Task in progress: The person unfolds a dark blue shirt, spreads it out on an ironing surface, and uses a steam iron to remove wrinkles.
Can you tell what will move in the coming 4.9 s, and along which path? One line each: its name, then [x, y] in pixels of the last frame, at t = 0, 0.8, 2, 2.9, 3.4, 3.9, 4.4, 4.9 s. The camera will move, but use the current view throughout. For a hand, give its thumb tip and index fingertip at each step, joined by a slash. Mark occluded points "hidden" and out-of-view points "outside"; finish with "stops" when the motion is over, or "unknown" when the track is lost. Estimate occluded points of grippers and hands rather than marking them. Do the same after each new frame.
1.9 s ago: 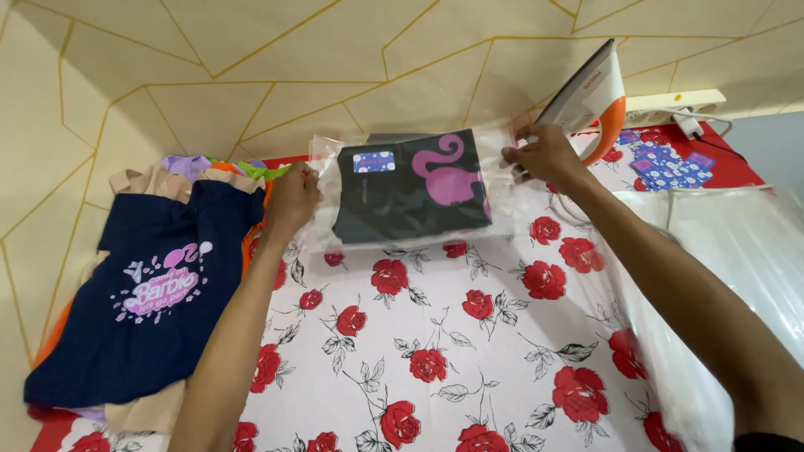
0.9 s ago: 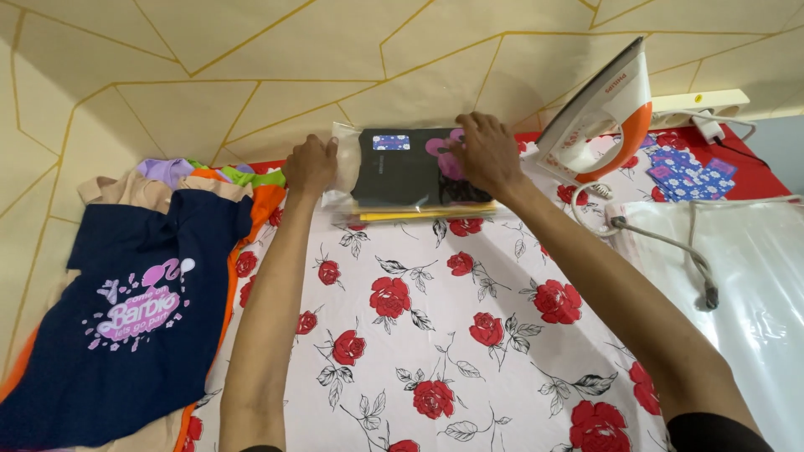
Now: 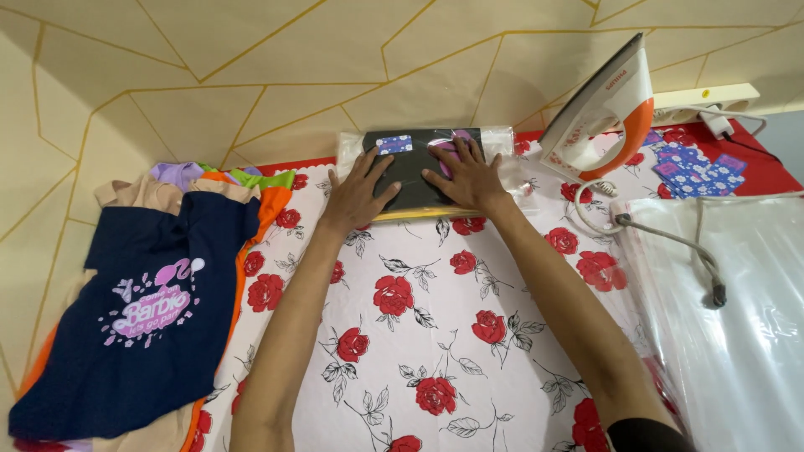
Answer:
dark blue Barbie T-shirt: [143, 319] [143, 319] [128, 322] [98, 335] [190, 292] [286, 328] [397, 289] [358, 374]
left hand: [401, 183]/[394, 159] [221, 259]/[211, 250] [256, 258]/[256, 242] [155, 241]/[169, 241] [54, 196]/[89, 198] outside/[1, 294] [194, 440]/[236, 300] [334, 328]/[343, 297]
right hand: [422, 170]/[428, 150] [414, 165]/[424, 138] [368, 175]/[376, 158] [363, 183]/[361, 170] [338, 286]/[302, 209] [408, 175]/[406, 176] [449, 122]/[461, 116] [372, 280]/[361, 255]

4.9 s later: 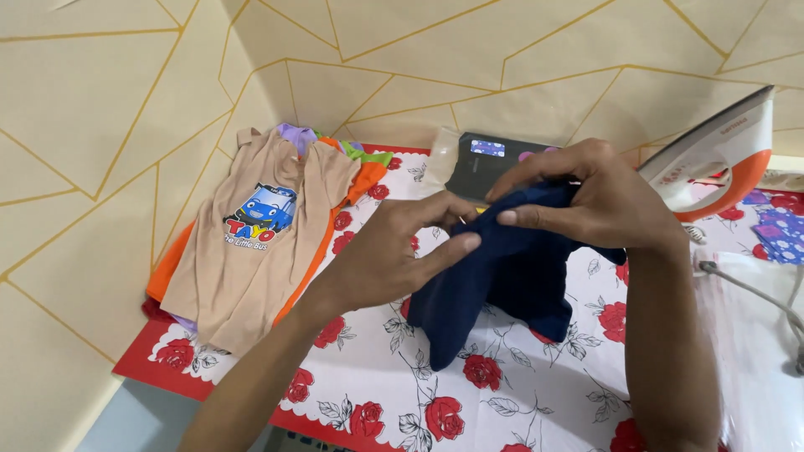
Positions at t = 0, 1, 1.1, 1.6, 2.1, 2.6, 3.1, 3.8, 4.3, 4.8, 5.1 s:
dark blue Barbie T-shirt: [502, 270] [381, 248] [372, 236] [371, 183] [427, 217] [463, 317] [447, 324] [466, 331] stops
left hand: [476, 242]/[482, 226] [415, 51]/[394, 55] [384, 39]/[371, 28] [244, 19]/[244, 27] [198, 91]/[248, 89] [341, 212]/[359, 190] [369, 253]/[368, 218] [517, 413]/[531, 352] [428, 234]/[423, 215] [433, 256]/[425, 224] [413, 370]/[410, 308]
right hand: [501, 224]/[495, 203] [407, 291]/[410, 279] [435, 265]/[419, 238] [519, 186]/[528, 198] [650, 195]/[640, 197] [558, 227]/[547, 214] [516, 243]/[512, 227] [494, 265]/[492, 266] [510, 272]/[509, 261] [511, 263]/[505, 258] [420, 248]/[410, 231]

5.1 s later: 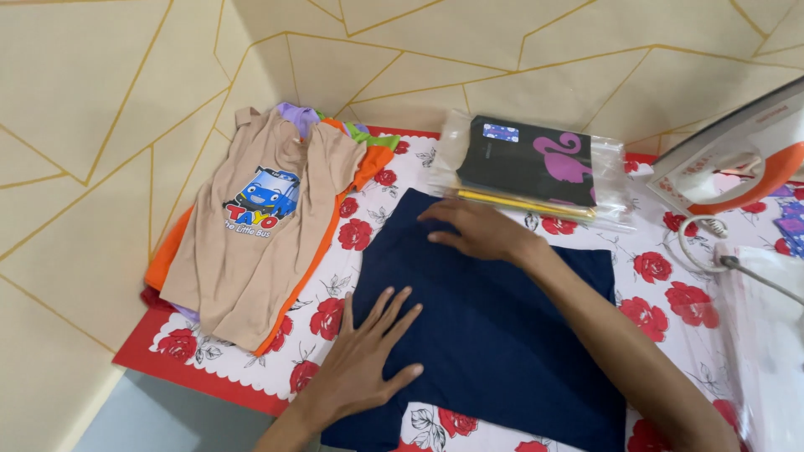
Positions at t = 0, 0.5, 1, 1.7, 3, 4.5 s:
dark blue Barbie T-shirt: [477, 326] [469, 325] [464, 331] [476, 340] [494, 344] [494, 344]
white and orange iron: [739, 151] [739, 151] [739, 151] [739, 151] [754, 150] [582, 274]
left hand: [425, 366]/[421, 302] outside/[390, 366] outside/[384, 410] [441, 283]/[446, 243] [421, 244]/[406, 215] [416, 245]/[428, 222]
right hand: [431, 238]/[420, 221] [407, 316]/[383, 259] [430, 301]/[423, 246] [515, 318]/[540, 261] [803, 148]/[771, 169] [543, 267]/[555, 255]

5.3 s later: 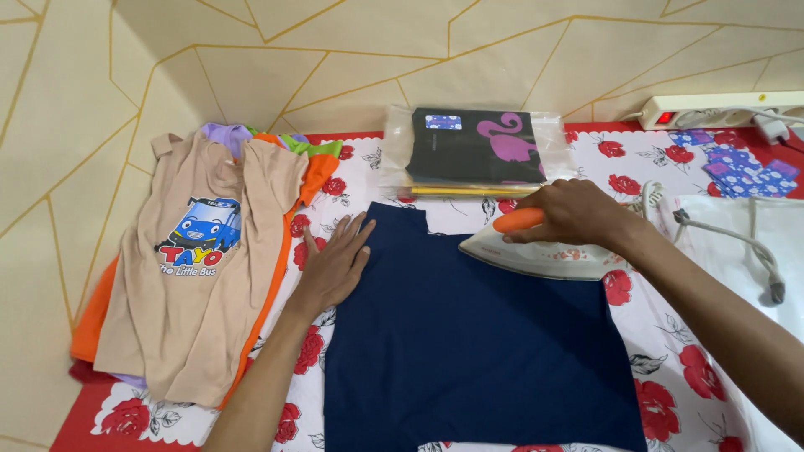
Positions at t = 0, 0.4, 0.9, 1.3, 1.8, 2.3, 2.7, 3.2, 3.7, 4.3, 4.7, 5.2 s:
white and orange iron: [543, 246] [530, 255] [512, 250] [499, 254] [480, 257] [453, 265] [437, 266] [424, 264] [416, 265] [416, 261] [419, 263] [454, 259]
left hand: [368, 245]/[376, 221] [369, 246]/[376, 220] [362, 244]/[375, 220] [356, 244]/[370, 224] [351, 245]/[367, 227] [340, 244]/[352, 225] [343, 281]/[351, 232] [340, 281]/[351, 231] [336, 291]/[351, 232] stops
right hand: [507, 242]/[518, 223] [500, 257]/[505, 240] [473, 247]/[489, 227] [460, 252]/[475, 234] [437, 251]/[457, 233] [407, 263]/[430, 242] [390, 265]/[413, 247] [378, 259]/[403, 239] [367, 262]/[393, 242] [364, 254]/[388, 237] [372, 268]/[395, 248] [412, 261]/[428, 243]

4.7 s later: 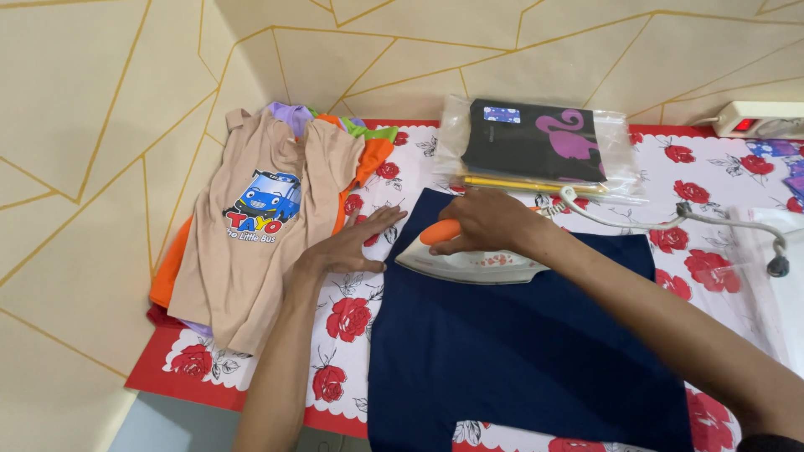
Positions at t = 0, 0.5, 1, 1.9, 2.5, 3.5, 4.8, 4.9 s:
white and orange iron: [475, 251] [511, 250] [551, 247] [619, 241] [624, 243] [617, 269] [570, 262] [563, 266]
right hand: [429, 251]/[450, 235] [469, 248]/[484, 233] [509, 242]/[518, 227] [585, 238]/[588, 218] [589, 246]/[589, 225] [586, 276]/[582, 253] [518, 250]/[541, 234] [518, 260]/[535, 242]

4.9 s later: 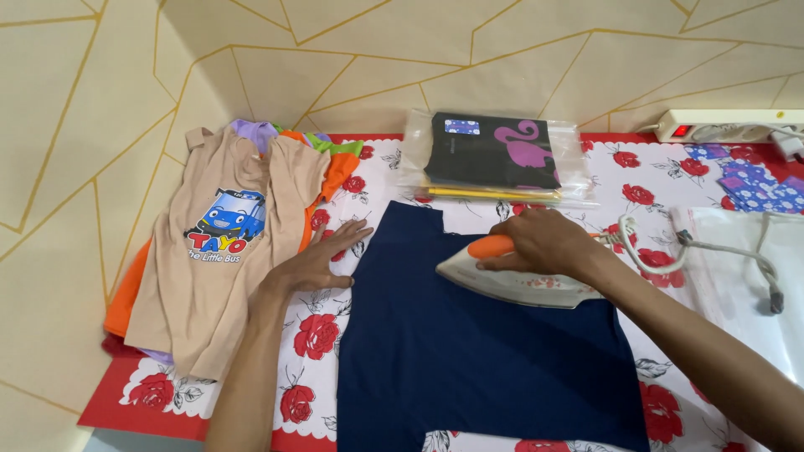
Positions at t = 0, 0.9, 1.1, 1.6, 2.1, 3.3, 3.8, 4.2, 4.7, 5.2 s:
white and orange iron: [521, 270] [467, 270] [459, 262] [443, 259] [430, 260] [447, 266] [488, 281] [523, 295] [549, 264] [561, 269]
right hand: [479, 267]/[496, 249] [427, 272]/[447, 250] [412, 255]/[440, 235] [397, 250]/[424, 231] [385, 255]/[409, 235] [403, 266]/[424, 245] [452, 288]/[471, 267] [491, 315]/[496, 289] [519, 269]/[522, 248] [530, 274]/[536, 256]

